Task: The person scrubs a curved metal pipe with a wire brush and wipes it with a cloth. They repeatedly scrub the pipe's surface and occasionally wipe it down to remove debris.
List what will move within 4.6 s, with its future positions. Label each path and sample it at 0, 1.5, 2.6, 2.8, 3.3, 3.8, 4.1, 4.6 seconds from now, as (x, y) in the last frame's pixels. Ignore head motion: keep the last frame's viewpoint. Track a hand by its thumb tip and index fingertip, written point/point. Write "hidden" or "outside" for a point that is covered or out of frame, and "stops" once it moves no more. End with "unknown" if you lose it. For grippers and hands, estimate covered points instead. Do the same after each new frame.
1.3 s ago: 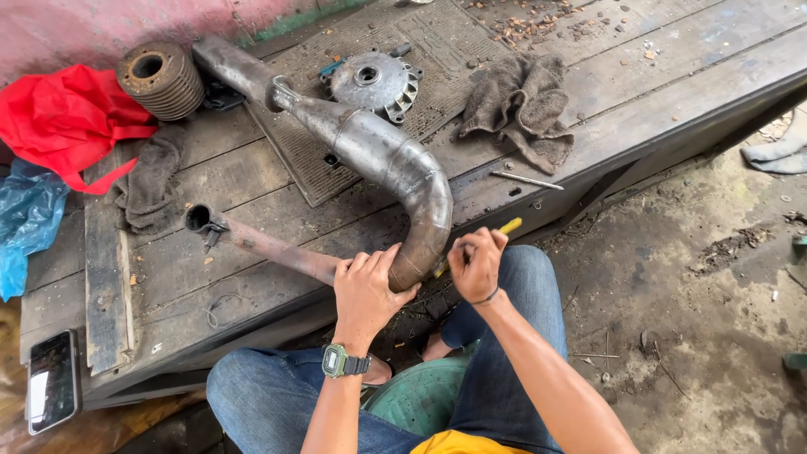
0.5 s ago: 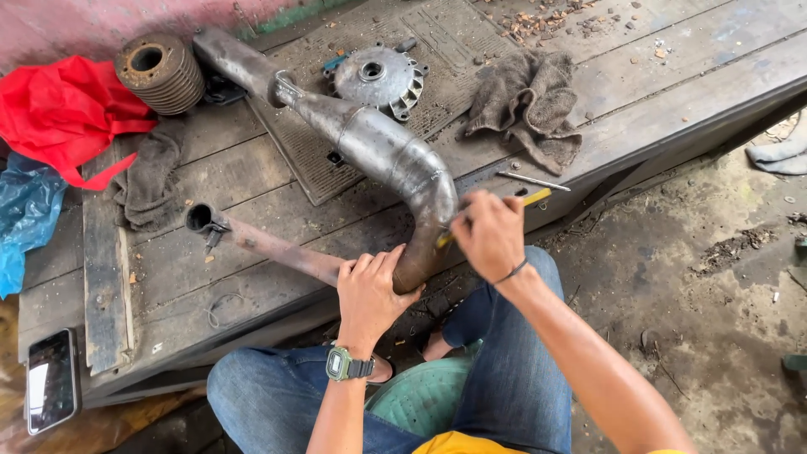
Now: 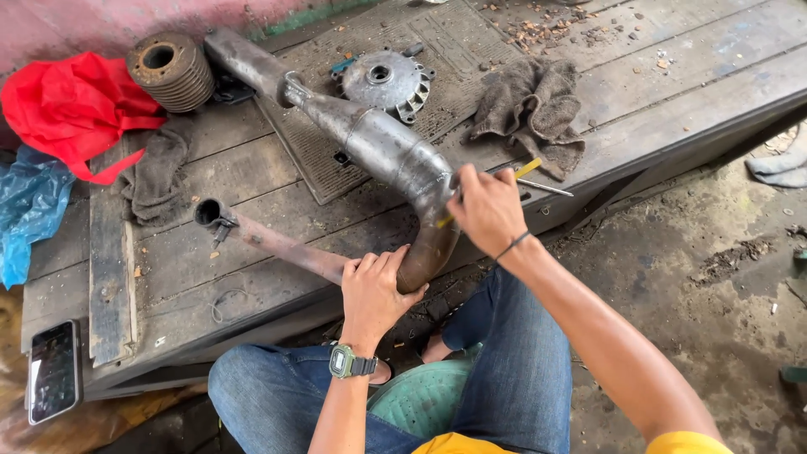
yellow-handled wire brush: (488, 193) (479, 179) (480, 178) (468, 192) (466, 197) (471, 189) (475, 189) (489, 188)
right hand: (447, 207)/(454, 192) (438, 194)/(443, 172) (449, 191)/(450, 181) (444, 200)/(445, 187) (437, 206)/(440, 190) (439, 198)/(444, 186) (446, 195)/(452, 182) (456, 194)/(461, 182)

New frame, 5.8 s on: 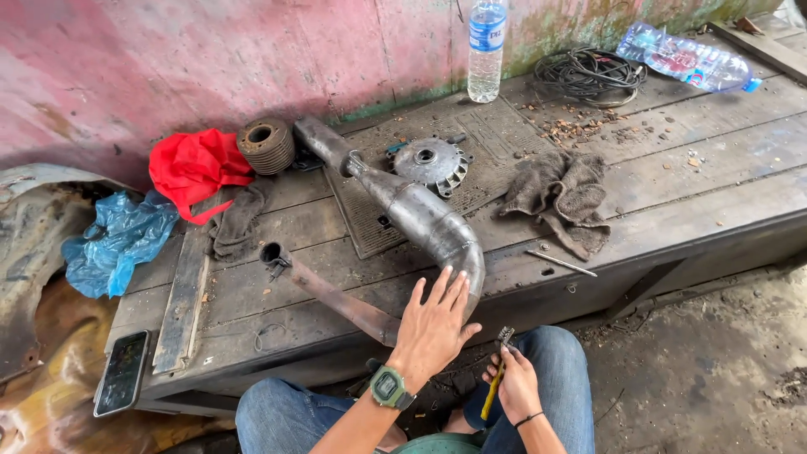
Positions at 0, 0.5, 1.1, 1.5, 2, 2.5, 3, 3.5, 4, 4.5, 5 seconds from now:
yellow-handled wire brush: (497, 373) (500, 370) (512, 365) (516, 327) (470, 323) (456, 334) (448, 349) (448, 338) (459, 349) (451, 354) (441, 367)
left hand: (482, 324)/(468, 279) (473, 319)/(455, 276) (449, 338)/(428, 302) (430, 352)/(409, 317) (428, 359)/(406, 321) (429, 358)/(406, 322) (426, 358)/(405, 320) (427, 357)/(405, 320) (427, 357)/(405, 320) (424, 362)/(407, 320) (411, 366)/(394, 329)
right hand: (503, 346)/(499, 350) (505, 342)/(499, 347) (518, 343)/(519, 330) (509, 323)/(509, 301) (468, 323)/(453, 309) (456, 328)/(446, 324) (445, 352)/(430, 330) (448, 340)/(432, 323) (456, 357)/(441, 331) (448, 366)/(430, 340) (441, 368)/(430, 340)

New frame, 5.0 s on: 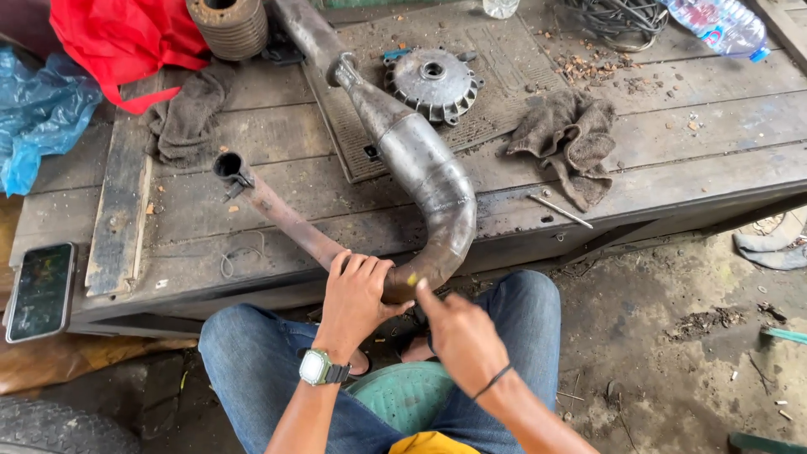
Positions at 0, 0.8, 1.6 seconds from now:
yellow-handled wire brush: (440, 309) (443, 292) (452, 255)
right hand: (441, 311)/(429, 282) (446, 296)/(434, 289) (448, 264)/(433, 262)

